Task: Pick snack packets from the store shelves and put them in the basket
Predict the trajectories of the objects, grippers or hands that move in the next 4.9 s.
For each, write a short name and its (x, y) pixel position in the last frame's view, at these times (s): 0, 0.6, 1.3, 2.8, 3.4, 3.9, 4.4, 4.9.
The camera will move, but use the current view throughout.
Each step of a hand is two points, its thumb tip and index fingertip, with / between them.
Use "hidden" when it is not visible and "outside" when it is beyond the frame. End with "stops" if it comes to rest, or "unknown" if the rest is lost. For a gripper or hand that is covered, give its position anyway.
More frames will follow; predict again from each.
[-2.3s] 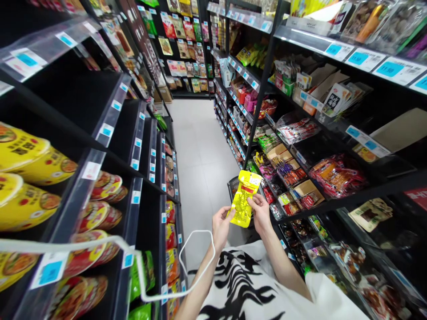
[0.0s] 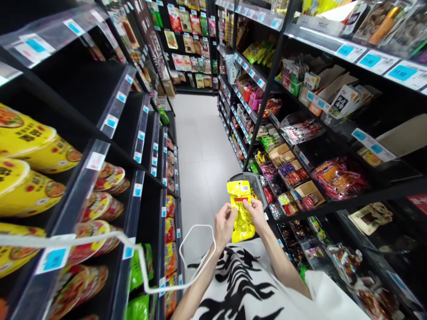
yellow snack packet: (241, 211) (247, 201) (248, 202) (319, 219) (354, 241) (366, 252) (389, 268) outside
left hand: (237, 208)/(236, 213) (247, 214)/(244, 200) (245, 211)/(246, 205) (306, 228)/(298, 227) (340, 244)/(328, 237) (352, 260)/(339, 254) (373, 277)/(360, 268) outside
right hand: (243, 201)/(239, 203) (247, 199)/(251, 195) (253, 197)/(255, 203) (333, 219)/(328, 218) (372, 247)/(367, 245) (390, 273)/(385, 258) (415, 294)/(408, 274) outside/(397, 281)

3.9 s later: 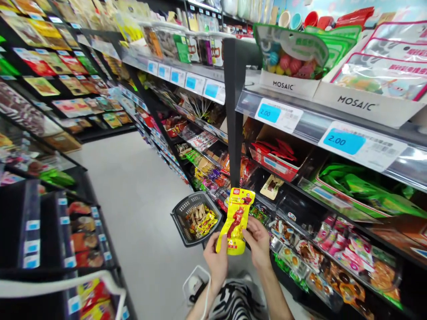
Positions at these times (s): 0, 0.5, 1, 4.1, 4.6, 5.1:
yellow snack packet: (236, 221) (255, 224) (279, 239) hidden hidden hidden
left hand: (226, 236)/(224, 236) (244, 239)/(241, 237) (280, 277)/(291, 275) (272, 299)/(280, 308) (268, 297)/(275, 303) (230, 277)/(236, 278)
right hand: (243, 230)/(247, 218) (263, 235)/(267, 220) (290, 239)/(264, 231) unknown

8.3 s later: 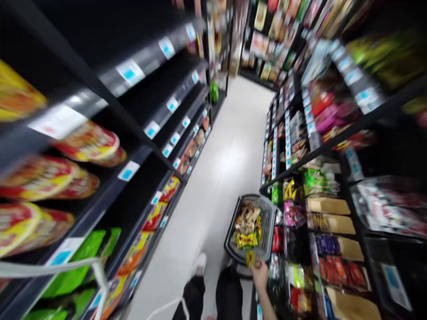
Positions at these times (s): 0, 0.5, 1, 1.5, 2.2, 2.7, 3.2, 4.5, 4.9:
yellow snack packet: (252, 259) (244, 285) outside outside outside outside outside outside outside
right hand: (251, 258)/(251, 264) (250, 256)/(256, 242) outside unknown

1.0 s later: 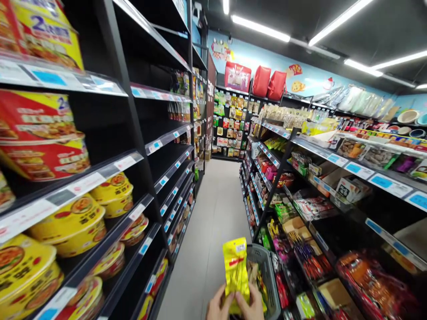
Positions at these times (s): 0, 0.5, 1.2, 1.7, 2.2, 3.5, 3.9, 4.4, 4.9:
yellow snack packet: (236, 272) (248, 276) (244, 282) (240, 286) (240, 287) (234, 300) (230, 302) (230, 300) (235, 296)
left hand: (240, 292)/(238, 284) (246, 305)/(243, 287) outside/(233, 304) (236, 313)/(232, 315) (233, 313)/outside outside outside outside outside
right hand: (237, 292)/(238, 282) (249, 299)/(249, 295) (248, 300)/(251, 310) (240, 314)/(245, 312) (237, 318)/(244, 313) outside/(232, 310) outside/(230, 311) outside/(230, 310) outside/(235, 313)

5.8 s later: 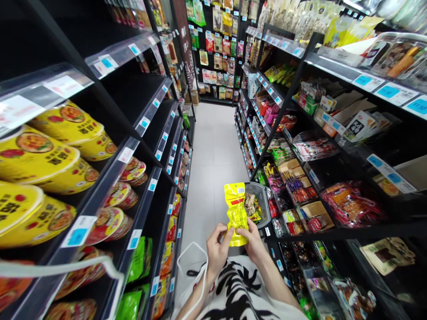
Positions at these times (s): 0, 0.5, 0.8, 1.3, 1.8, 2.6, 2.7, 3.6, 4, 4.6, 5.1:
yellow snack packet: (236, 214) (239, 214) (240, 214) (234, 214) (236, 212) (235, 225) (238, 227) (241, 231) stops
left hand: (232, 229)/(230, 235) (233, 229)/(231, 234) (233, 228)/(230, 228) (231, 230)/(232, 218) (235, 231)/(235, 215) (230, 223)/(229, 215) (232, 225)/(232, 217) (236, 228)/(235, 224) (237, 229)/(237, 225) stops
right hand: (238, 230)/(238, 219) (242, 228)/(244, 223) (242, 227)/(245, 225) (236, 231)/(243, 229) (237, 226)/(243, 227) (242, 217)/(244, 215) (242, 217)/(241, 215) (246, 216)/(243, 218) (246, 216)/(244, 217) stops

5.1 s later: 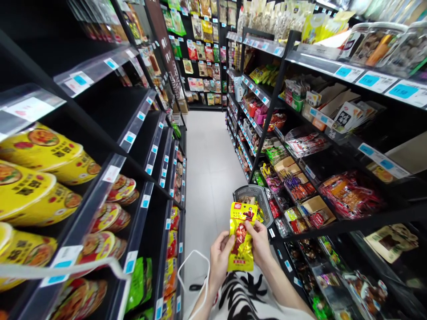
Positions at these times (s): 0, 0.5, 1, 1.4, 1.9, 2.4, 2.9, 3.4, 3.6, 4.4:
left hand: (235, 235)/(235, 235) (235, 235)/(235, 236) (234, 235)/(233, 236) (234, 235)/(234, 236) (233, 235)/(234, 236) (232, 234)/(234, 234) (232, 233)/(234, 234) (233, 234)/(234, 233) (233, 236)/(233, 229) (241, 240)/(241, 229)

